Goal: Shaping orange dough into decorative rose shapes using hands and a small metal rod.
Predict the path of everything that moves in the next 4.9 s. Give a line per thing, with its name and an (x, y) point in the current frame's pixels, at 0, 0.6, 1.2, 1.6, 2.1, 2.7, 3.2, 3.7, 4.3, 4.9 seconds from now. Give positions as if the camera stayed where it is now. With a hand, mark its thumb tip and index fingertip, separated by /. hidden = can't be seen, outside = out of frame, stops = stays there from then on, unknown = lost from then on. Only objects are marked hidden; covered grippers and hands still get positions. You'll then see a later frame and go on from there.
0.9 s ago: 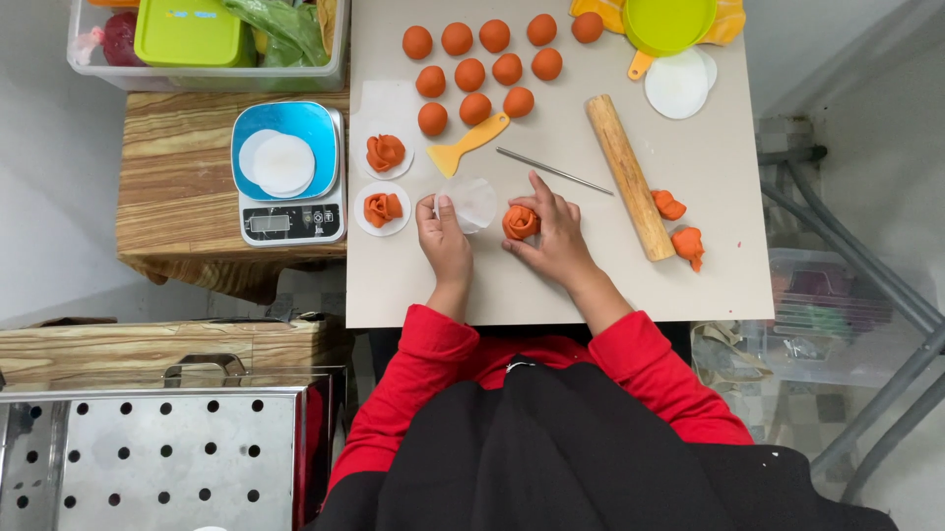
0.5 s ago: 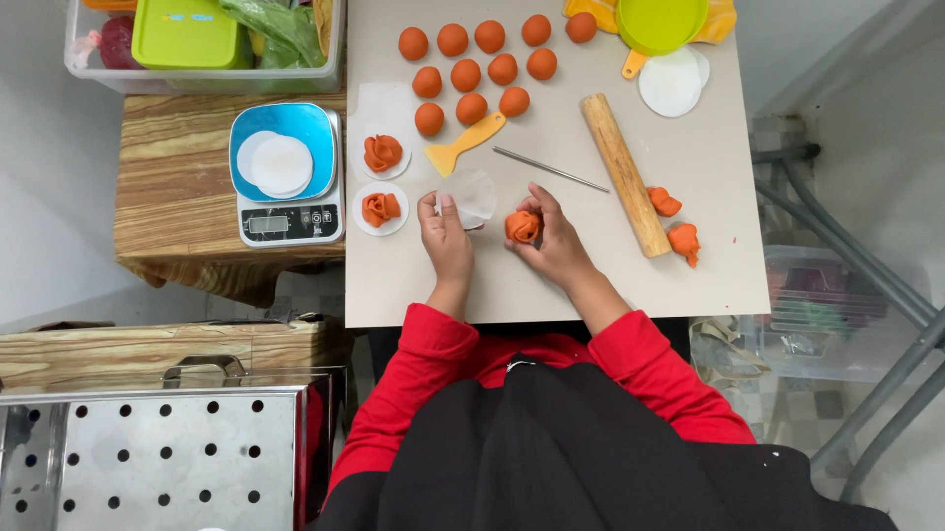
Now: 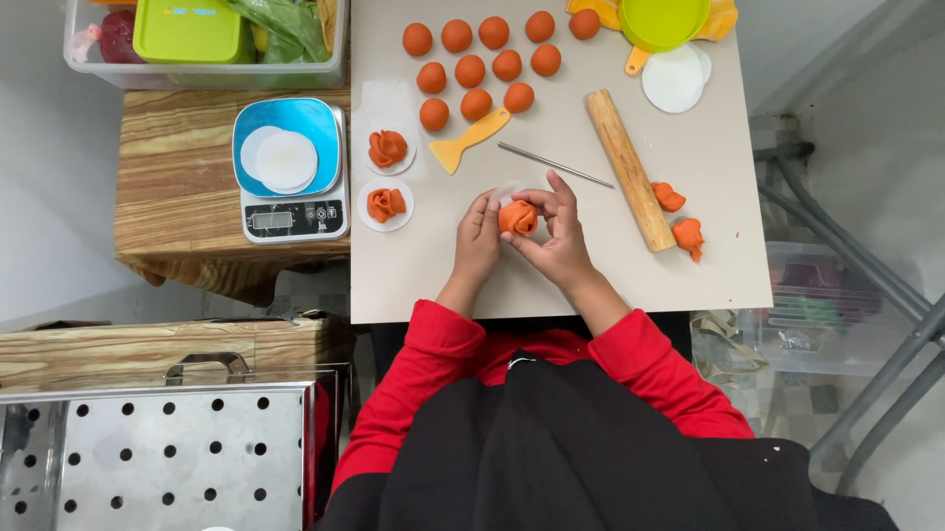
orange dough rose: (518, 218) (517, 214) (479, 230) (431, 253) (428, 255) (421, 256) (421, 257) (384, 260) (393, 260) (397, 261)
round white paper liner: (508, 204) (508, 208) (474, 230) (428, 254) (427, 252) (424, 253) (424, 256) (389, 260) (396, 260) (399, 262)
left hand: (489, 200)/(505, 189) (487, 201)/(501, 192) (451, 223)/(459, 207) (401, 256)/(386, 221) (448, 269)/(398, 231) (441, 265)/(393, 234) (440, 264)/(389, 236) (402, 268)/(348, 242) (412, 267)/(350, 238) (541, 229)/(518, 180)
right hand: (504, 235)/(556, 170) (503, 230)/(545, 165) (532, 219)/(574, 151) (522, 205)/(562, 150) (461, 297)/(448, 249) (462, 298)/(446, 252) (463, 299)/(447, 251) (467, 292)/(458, 239) (467, 290)/(458, 240) (616, 220)/(632, 191)

